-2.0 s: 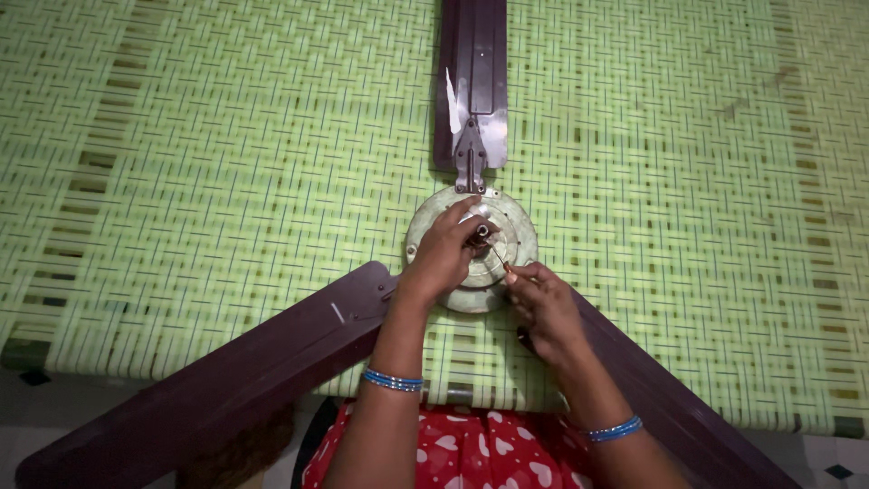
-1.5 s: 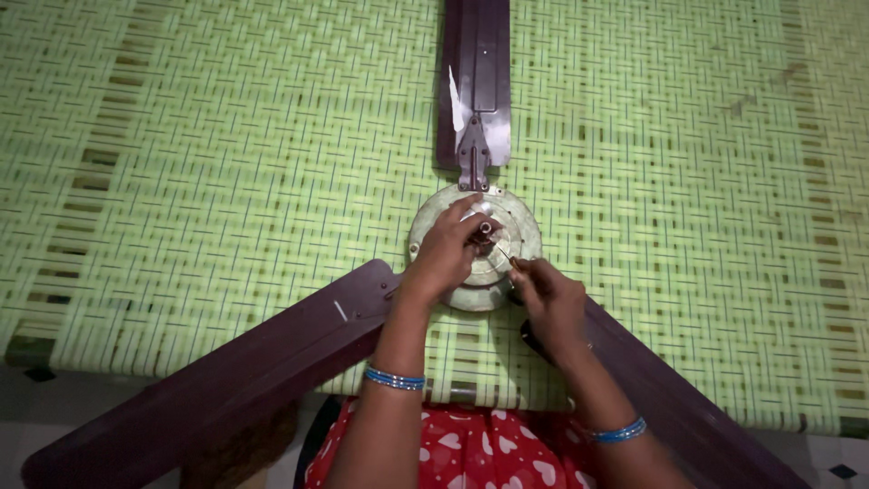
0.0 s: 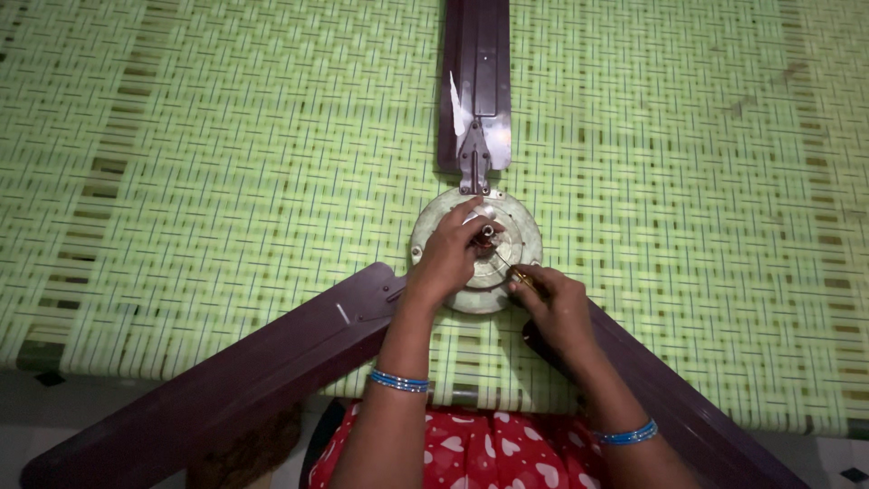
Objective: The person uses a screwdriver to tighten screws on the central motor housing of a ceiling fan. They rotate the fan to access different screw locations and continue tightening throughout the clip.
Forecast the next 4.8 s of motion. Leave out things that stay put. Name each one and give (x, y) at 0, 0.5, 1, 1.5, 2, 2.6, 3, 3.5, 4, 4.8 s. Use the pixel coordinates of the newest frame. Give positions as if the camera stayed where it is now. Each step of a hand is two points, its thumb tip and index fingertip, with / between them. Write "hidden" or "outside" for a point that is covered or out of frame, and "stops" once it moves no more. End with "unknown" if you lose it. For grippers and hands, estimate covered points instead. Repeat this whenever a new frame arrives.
yellow-handled screwdriver: (520, 277) (521, 276) (513, 276) (510, 273) (544, 266) (529, 273) stops
left hand: (475, 249)/(493, 222) (473, 250)/(494, 223) (470, 252)/(492, 226) (472, 247)/(490, 222) (466, 246)/(495, 214) (463, 244)/(493, 215) (465, 245)/(488, 200) (472, 245)/(478, 202) stops
right hand: (513, 288)/(517, 272) (512, 284)/(518, 265) (512, 286)/(514, 265) (508, 282)/(508, 270) (535, 270)/(538, 262) (521, 281)/(528, 266) (522, 280)/(526, 266) (523, 283)/(525, 270) (516, 280)/(521, 268) (523, 283)/(523, 262)

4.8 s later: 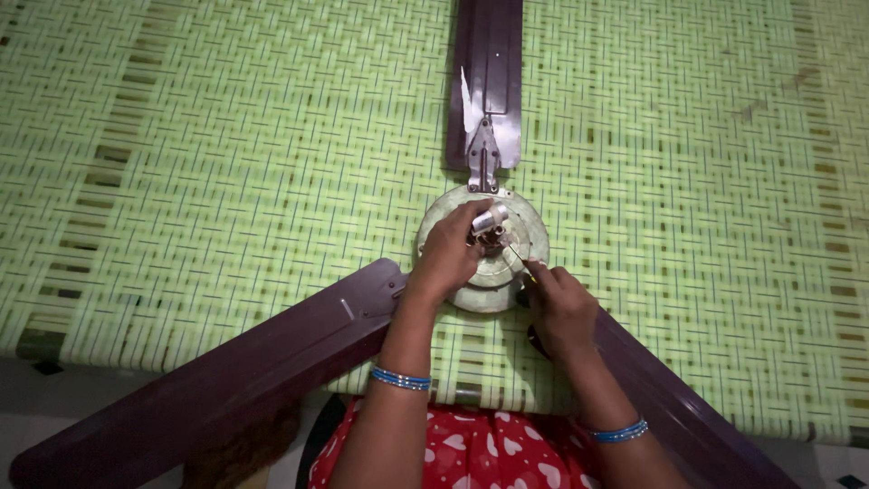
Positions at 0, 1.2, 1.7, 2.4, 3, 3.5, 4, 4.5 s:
yellow-handled screwdriver: (530, 274) (531, 271) (548, 271) (536, 280) (542, 276) (542, 276) (537, 278) (526, 280)
silver cylindrical capacitor: (489, 219) (483, 223) (474, 234) (478, 244) (479, 235) (483, 225) stops
left hand: (482, 249)/(488, 202) (473, 256)/(483, 205) (491, 256)/(478, 221) (491, 260)/(487, 224) (481, 259)/(483, 196) (493, 263)/(497, 248) (495, 255)/(483, 249) (495, 249)/(483, 247)
right hand: (529, 283)/(529, 262) (532, 278)/(524, 276) (533, 274)/(535, 273) (515, 281)/(518, 277) (524, 275)/(524, 267) (522, 275)/(523, 269) (517, 277)/(522, 262) (508, 287)/(512, 246)

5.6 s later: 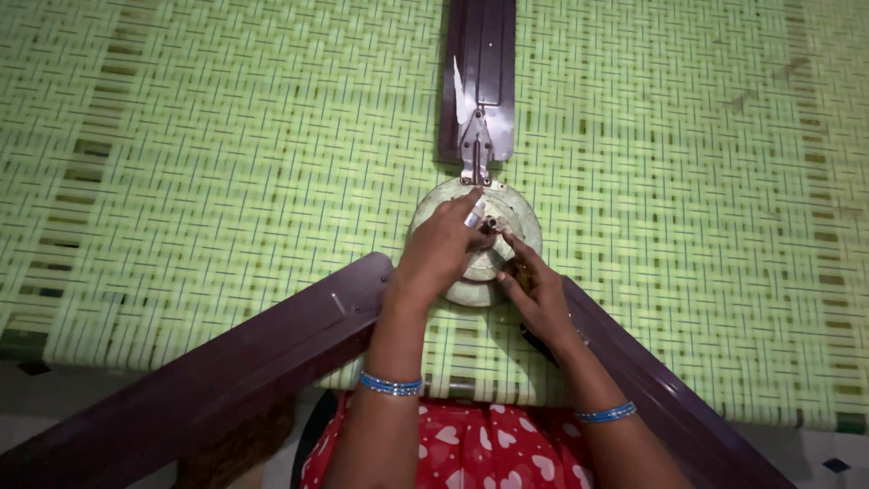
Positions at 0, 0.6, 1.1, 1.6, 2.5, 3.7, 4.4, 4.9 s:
left hand: (481, 247)/(490, 241) (472, 250)/(478, 242) (476, 248)/(475, 243) (481, 266)/(474, 251) (480, 256)/(477, 234) (460, 247)/(476, 246) (464, 246)/(476, 179) (474, 253)/(478, 186)
right hand: (500, 277)/(507, 233) (499, 280)/(507, 232) (499, 278)/(507, 231) (499, 280)/(508, 233) (500, 280)/(508, 237) (516, 278)/(520, 277) (508, 278)/(510, 270) (512, 278)/(513, 270)

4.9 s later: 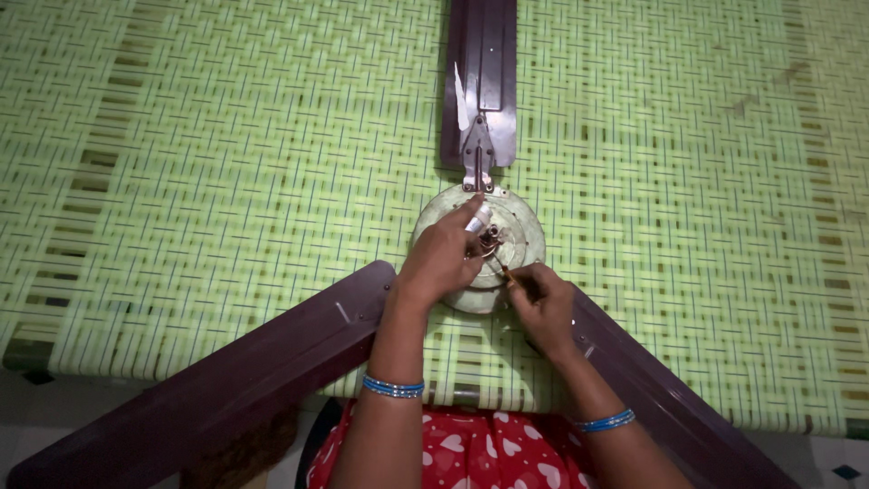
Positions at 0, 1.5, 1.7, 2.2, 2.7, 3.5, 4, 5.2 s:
left hand: (476, 260)/(478, 193) (478, 257)/(478, 249) (479, 256)/(478, 245) (474, 260)/(473, 249) (477, 253)/(477, 231) (470, 247)/(479, 208) (470, 246)/(482, 214) (479, 249)/(481, 200)

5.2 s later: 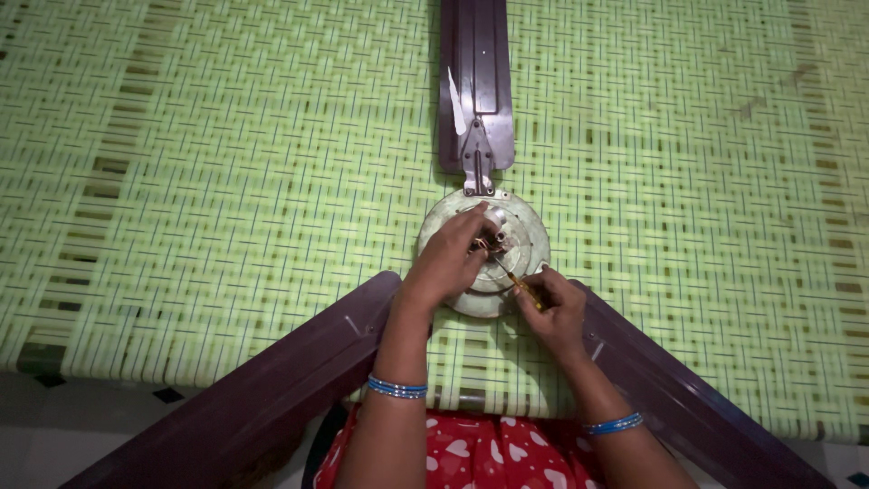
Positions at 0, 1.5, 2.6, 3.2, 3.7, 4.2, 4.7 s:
yellow-handled screwdriver: (521, 285) (525, 279) (530, 276) (531, 268) (535, 267) stops
silver cylindrical capacitor: (493, 220) (486, 226) (483, 261) (506, 255) (498, 259) (491, 260) (488, 258)
left hand: (484, 254)/(486, 204) (469, 256)/(494, 202) (472, 276)/(464, 247) (485, 280)/(477, 268) (485, 277)/(475, 260) (481, 275)/(472, 250) (482, 278)/(474, 240)
right hand: (518, 289)/(527, 284) (525, 284)/(535, 285) (535, 281)/(537, 279) (532, 278)/(535, 270) (534, 278)/(541, 272) (539, 277)/(540, 271) (543, 276)/(542, 271)

